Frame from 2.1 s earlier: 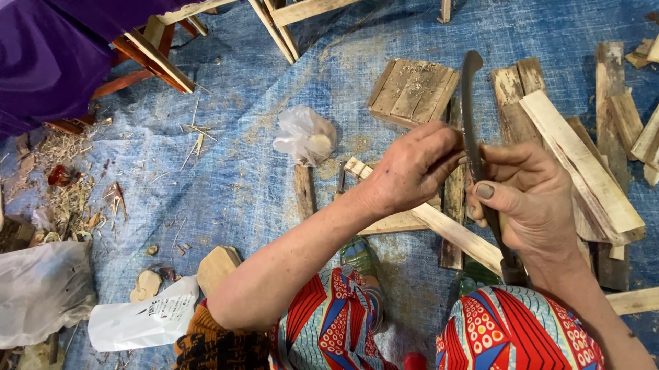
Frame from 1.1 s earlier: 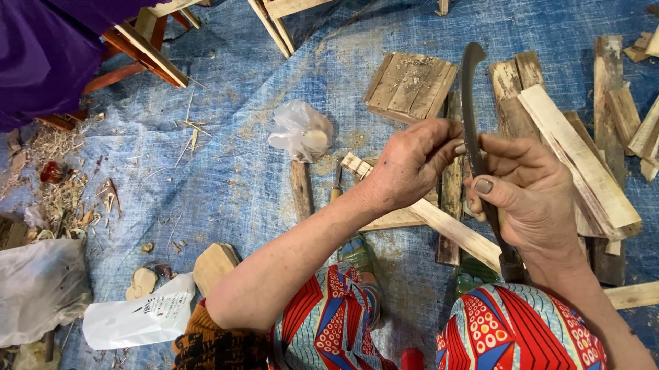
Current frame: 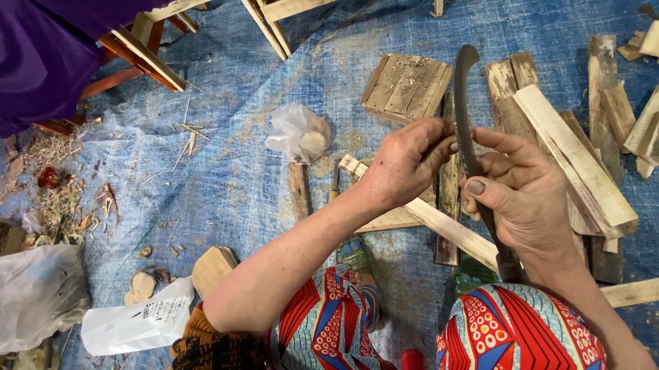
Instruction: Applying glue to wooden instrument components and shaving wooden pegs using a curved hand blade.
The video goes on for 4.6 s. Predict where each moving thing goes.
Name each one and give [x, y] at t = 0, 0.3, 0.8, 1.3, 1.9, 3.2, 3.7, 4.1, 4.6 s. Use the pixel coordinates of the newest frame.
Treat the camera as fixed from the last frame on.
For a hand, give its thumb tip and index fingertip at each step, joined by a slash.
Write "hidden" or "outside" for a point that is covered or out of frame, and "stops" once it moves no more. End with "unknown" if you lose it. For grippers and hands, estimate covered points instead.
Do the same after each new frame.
thin wooden peg: [457, 140] [457, 138] [460, 141] hidden hidden [461, 141] [462, 143] [463, 143] [464, 155]
left hand: [454, 144]/[456, 138] [458, 145]/[456, 140] [460, 146]/[455, 142] [457, 163]/[455, 153] [455, 159]/[457, 157] [457, 146]/[458, 142] [458, 148]/[461, 148] [458, 148]/[457, 151] [461, 158]/[456, 155]
right hand: [473, 190]/[476, 136] [475, 190]/[477, 137] [478, 187]/[482, 139] [477, 193]/[485, 157] [483, 185]/[495, 150] [480, 196]/[483, 135] [480, 198]/[483, 137] [481, 196]/[482, 138] [484, 204]/[484, 153]

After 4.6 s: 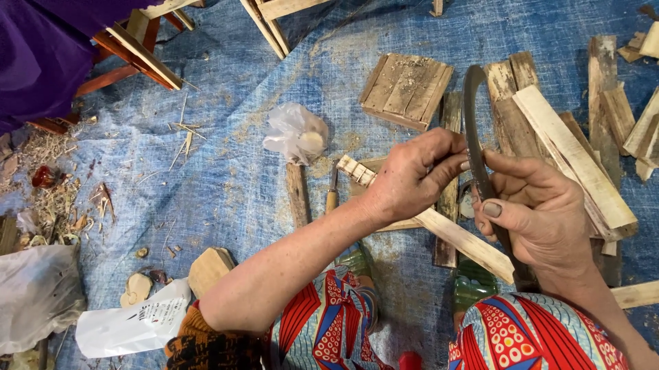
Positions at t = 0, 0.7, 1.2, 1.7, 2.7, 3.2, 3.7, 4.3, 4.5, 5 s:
thin wooden peg: [468, 160] [472, 181] [475, 167] [478, 155] [461, 163] [462, 181] [461, 171] [464, 172] [463, 180] [462, 170]
left hand: [465, 163]/[461, 161] [468, 182]/[460, 180] [460, 170]/[462, 172] [457, 161]/[460, 161] [457, 168]/[450, 170] [459, 184]/[452, 181] [459, 175]/[453, 174] [461, 178]/[459, 176] [462, 184]/[455, 186] [458, 173]/[456, 176]
right hand: [490, 212]/[490, 159] [488, 216]/[496, 176] [478, 214]/[489, 162] [478, 216]/[483, 153] [482, 217]/[481, 164] [481, 220]/[485, 179] [480, 214]/[480, 168] [486, 215]/[484, 173] [484, 217]/[486, 179] [483, 214]/[482, 169]

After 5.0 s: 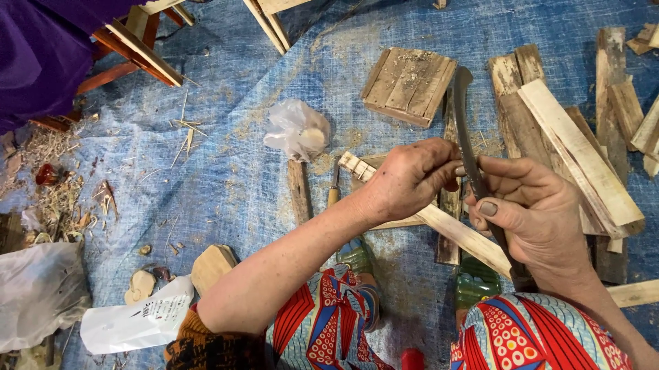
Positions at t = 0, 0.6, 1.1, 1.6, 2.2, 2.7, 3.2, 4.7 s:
thin wooden peg: [462, 165] [472, 174] [473, 158] [468, 156] [472, 164] [471, 165] [471, 169] [465, 123]
left hand: [458, 169]/[456, 171] [458, 175]/[466, 170] [462, 163]/[461, 159] [463, 159]/[458, 155] [467, 168]/[460, 162] [467, 168]/[458, 166] [469, 175]/[456, 174] [460, 136]/[466, 112]
right hand: [483, 209]/[482, 164] [495, 207]/[492, 162] [494, 207]/[486, 149] [489, 210]/[485, 150] [494, 212]/[492, 162] [491, 208]/[491, 165] [493, 212]/[496, 173] [491, 211]/[488, 152]

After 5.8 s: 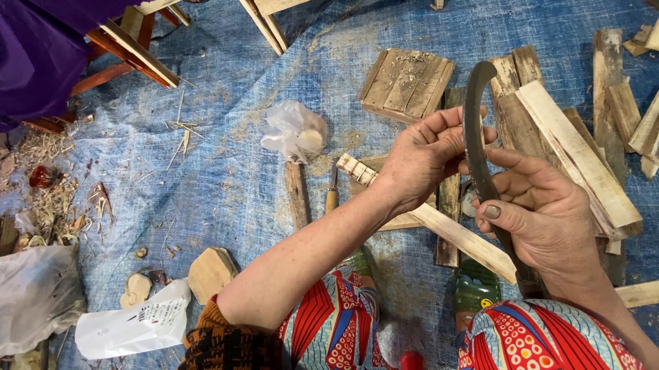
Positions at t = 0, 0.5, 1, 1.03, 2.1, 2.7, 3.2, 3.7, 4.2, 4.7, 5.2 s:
curved hand blade: [481, 181] [482, 182] [483, 181] [480, 181] [518, 157] [406, 171] [364, 177] stops
thin wooden peg: [483, 127] [484, 128] [485, 133] [483, 131] [466, 143] [371, 176] [373, 223] [377, 249] stops
small white glue bottle: hidden hidden hidden hidden hidden [421, 162] [421, 162] [421, 162] [419, 158] [416, 188] [426, 191]
left hand: [467, 134]/[480, 117] [467, 136]/[478, 118] [470, 139]/[484, 120] [469, 137]/[483, 118] [460, 148]/[468, 125] [368, 172]/[367, 177] [368, 223]/[369, 228] [375, 249]/[372, 250] stops
right hand: [488, 212]/[489, 154] [489, 214]/[493, 160] [488, 213]/[491, 156] [487, 214]/[491, 154] [534, 169]/[544, 125] unknown

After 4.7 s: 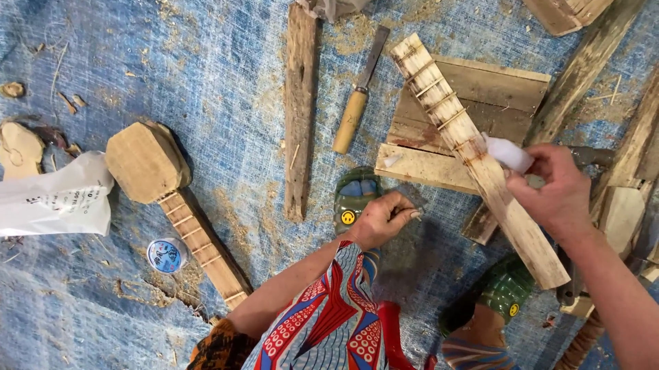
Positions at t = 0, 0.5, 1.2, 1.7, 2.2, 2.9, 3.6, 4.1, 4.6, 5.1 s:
thin wooden peg: [417, 213] [416, 215] [417, 216] [417, 215] [418, 216] [418, 216] [420, 215] [418, 207] [453, 162] [471, 152]
small white glue bottle: [509, 154] [514, 153] [515, 147] [516, 146] [517, 149] [512, 150] [512, 148] [547, 114] [554, 89] [550, 90]
left hand: [413, 216]/[409, 215] [413, 216]/[409, 216] [412, 216]/[409, 216] [413, 217]/[409, 216] [414, 218]/[411, 216] [415, 218]/[412, 216] [416, 217]/[412, 215] [412, 209]/[415, 204] [437, 172]/[436, 166] [458, 160]/[451, 158]
right hand: [515, 176]/[533, 151] [534, 171]/[539, 142] [537, 163]/[540, 136] [537, 164]/[541, 138] [540, 163]/[542, 138] [537, 162]/[538, 138] [538, 161]/[536, 136] [544, 138]/[571, 114] [528, 107]/[555, 83] [489, 148]/[490, 140]

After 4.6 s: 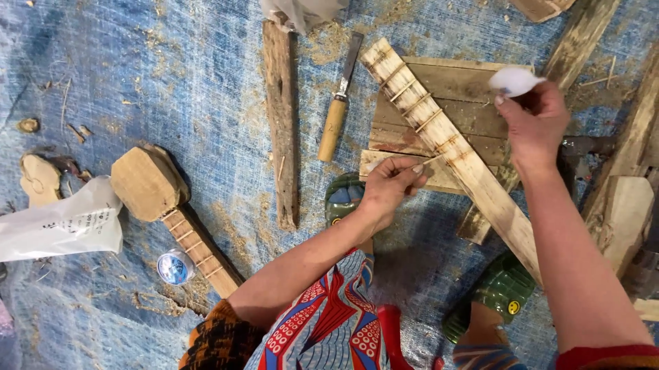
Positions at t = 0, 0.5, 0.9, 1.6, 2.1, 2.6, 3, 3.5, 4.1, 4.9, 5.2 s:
thin wooden peg: [430, 160] [445, 150] [452, 146] [450, 141] [449, 142] [449, 140] [450, 140] [453, 137] [446, 140] stops
left hand: [415, 172]/[414, 166] [433, 158]/[429, 157] [425, 159]/[428, 159] [429, 153]/[430, 157] [433, 155]/[433, 158] [440, 152]/[435, 160] [443, 150]/[434, 166] [443, 148]/[434, 166] [444, 152]/[436, 169] [438, 151]/[434, 166] [432, 147]/[434, 156]
right hand: [498, 101]/[522, 75] [461, 145]/[462, 137] [475, 141]/[471, 135] [468, 137]/[466, 134] [464, 138]/[464, 133] [462, 139]/[464, 134] [460, 139]/[461, 134] [469, 137]/[472, 130] [450, 139]/[464, 131] [453, 138]/[465, 131] [455, 137]/[467, 131]

